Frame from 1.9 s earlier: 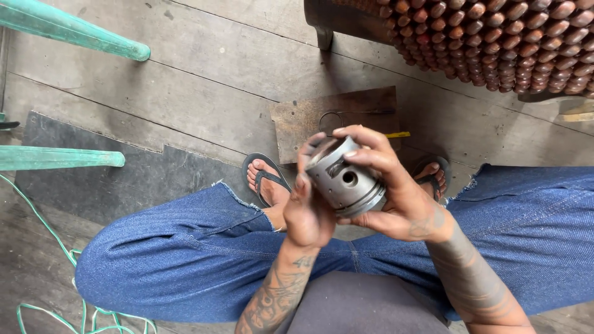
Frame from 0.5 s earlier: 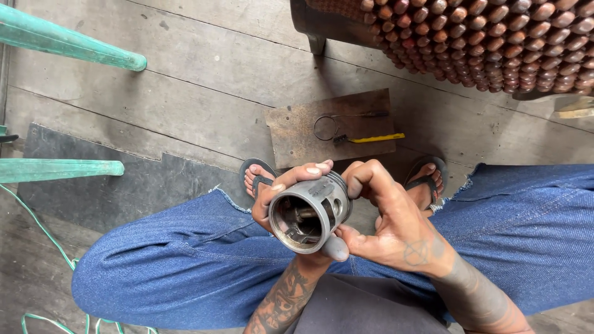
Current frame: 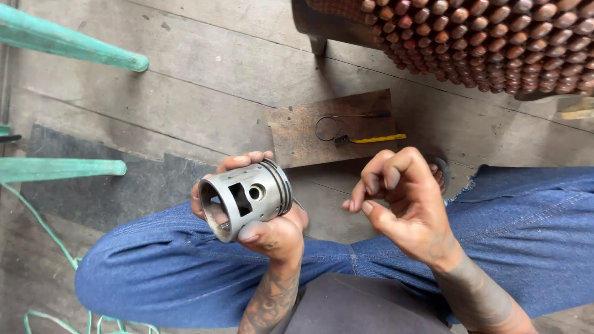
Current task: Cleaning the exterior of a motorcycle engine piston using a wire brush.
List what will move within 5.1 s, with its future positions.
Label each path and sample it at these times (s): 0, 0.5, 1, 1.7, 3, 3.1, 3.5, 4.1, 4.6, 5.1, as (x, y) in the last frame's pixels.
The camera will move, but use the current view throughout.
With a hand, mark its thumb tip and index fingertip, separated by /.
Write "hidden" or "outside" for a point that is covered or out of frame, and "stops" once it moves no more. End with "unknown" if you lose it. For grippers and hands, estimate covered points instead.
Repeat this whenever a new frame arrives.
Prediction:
silver engine piston: (245, 199) (287, 210) (286, 218) (270, 163) (298, 151) (302, 157) (334, 190) (348, 171) (342, 191) (334, 183)
yellow-handled wire brush: (370, 139) (370, 139) (370, 139) hidden (357, 117) (381, 97) (559, 116) (466, 146) (447, 160) (415, 174)
thin metal piston ring: (282, 186) (320, 195) (321, 209) (340, 147) hidden hidden hidden hidden hidden hidden
left hand: (247, 241)/(204, 177) (295, 256)/(262, 188) (282, 271)/(263, 196) (232, 160)/(257, 139) (280, 157)/(294, 141) (290, 163)/(301, 138) (305, 190)/(358, 126) (307, 121)/(364, 125) (320, 152)/(356, 142) (304, 149)/(340, 135)
right hand: (369, 207)/(393, 185) (322, 233)/(324, 186) (319, 245)/(330, 211) (345, 138)/(353, 133) (364, 126)/(361, 114) (390, 110)/(384, 92) (561, 143)/(529, 137) (400, 166)/(431, 152) (380, 174)/(412, 160) (356, 185)/(386, 173)

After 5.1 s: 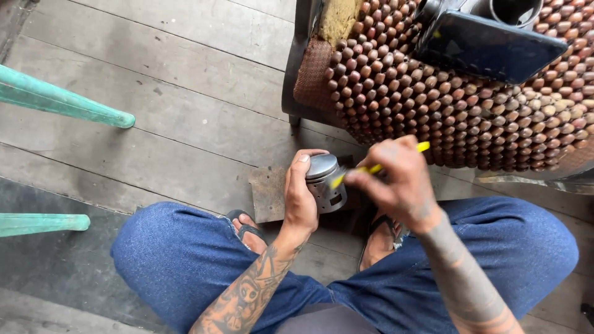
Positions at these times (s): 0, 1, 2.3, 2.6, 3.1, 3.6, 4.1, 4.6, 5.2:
yellow-handled wire brush: (379, 166) (374, 178) (383, 160) (376, 167) (370, 180) (381, 170) (383, 168) (388, 161) (388, 163)
left hand: (306, 157)/(329, 153) (308, 158)/(335, 155) (301, 162)/(324, 152) (303, 162)/(323, 154) (313, 162)/(335, 161) (318, 165)/(337, 162) (315, 164)/(334, 160) (309, 166)/(325, 161) (313, 163)/(325, 164)
right hand: (343, 178)/(361, 172) (341, 192)/(358, 185) (351, 161)/(370, 165) (343, 169)/(364, 171) (337, 191)/(356, 189) (348, 190)/(365, 180) (346, 186)/(367, 179) (356, 177)/(375, 169) (350, 176)/(372, 170)

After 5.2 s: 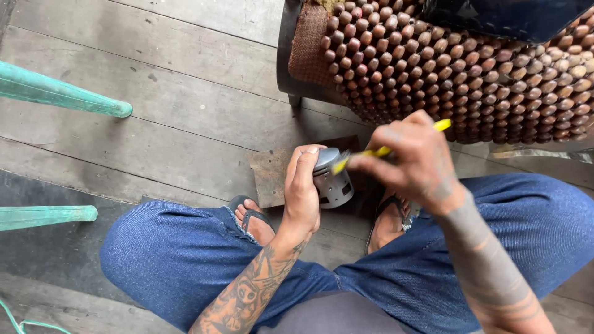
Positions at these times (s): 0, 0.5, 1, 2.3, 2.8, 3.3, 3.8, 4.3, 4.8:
silver engine piston: (331, 178) (330, 175) (330, 176) (319, 186) (323, 185) (321, 188) (319, 193) (320, 195) (324, 193)
yellow-handled wire brush: (390, 148) (394, 142) (391, 143) (378, 150) (381, 158) (374, 164) (375, 167) (386, 156) (389, 156)
left hand: (310, 150)/(324, 149) (309, 145)/(320, 148) (305, 142)/(322, 148) (300, 154)/(319, 156) (302, 153)/(318, 155) (300, 156)/(322, 155) (299, 158)/(328, 157) (299, 160)/(331, 163) (307, 158)/(328, 160)
right hand: (349, 163)/(373, 156) (357, 155)/(382, 151) (353, 157)/(379, 150) (343, 164)/(366, 159) (344, 173)/(368, 166) (338, 183)/(361, 176) (342, 182)/(364, 176) (354, 168)/(374, 163) (354, 168)/(378, 162)

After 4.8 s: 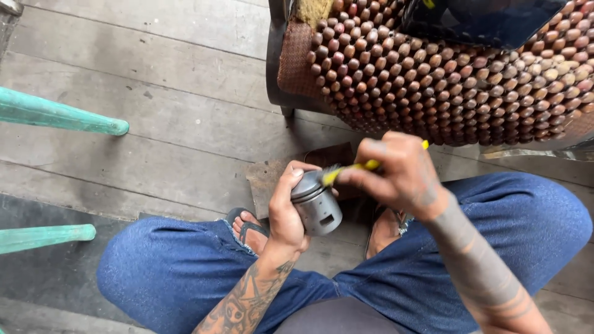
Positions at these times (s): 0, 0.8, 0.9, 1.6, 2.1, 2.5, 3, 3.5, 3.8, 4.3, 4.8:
silver engine piston: (316, 203) (321, 199) (322, 199) (321, 194) (318, 192) (316, 189) (310, 187) (306, 184) stops
yellow-handled wire brush: (374, 164) (371, 177) (376, 172) (368, 179) (369, 181) (361, 186) (353, 179) (361, 159) (361, 146) (354, 148) (363, 145)
left hand: (296, 170)/(318, 171) (298, 169)/(312, 170) (299, 166)/(313, 170) (297, 158)/(311, 171) (292, 159)/(304, 171) (286, 157)/(309, 168) (281, 152)/(309, 164) (283, 154)/(305, 154) (284, 154)/(303, 154) (283, 153)/(304, 151) (288, 155)/(307, 148)
right hand: (341, 178)/(365, 171) (340, 192)/(364, 185) (342, 185)/(369, 179) (337, 192)/(361, 186) (338, 193)/(361, 189) (327, 205)/(357, 196) (324, 196)/(347, 189) (331, 177)/(358, 171) (336, 169)/(352, 159) (332, 169)/(345, 155) (335, 167)/(352, 152)

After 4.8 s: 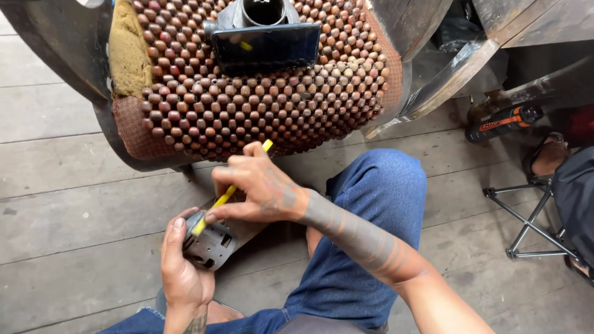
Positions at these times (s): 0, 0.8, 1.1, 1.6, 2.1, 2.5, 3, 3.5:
yellow-handled wire brush: (231, 190) (224, 209) (228, 202) (230, 194) (234, 189) (228, 201) (234, 191) (237, 188)
left hand: (175, 225)/(195, 208) (175, 229)/(191, 211) (178, 228)/(191, 211) (177, 228)/(193, 212) (177, 229)/(194, 214) (179, 232)/(193, 215) (175, 236)/(197, 218) (179, 238)/(198, 219)
right hand: (209, 224)/(226, 200) (205, 251)/(219, 220) (206, 243)/(224, 213) (206, 232)/(226, 202) (209, 223)/(228, 198) (208, 241)/(225, 211) (211, 227)/(229, 199) (212, 224)/(233, 198)

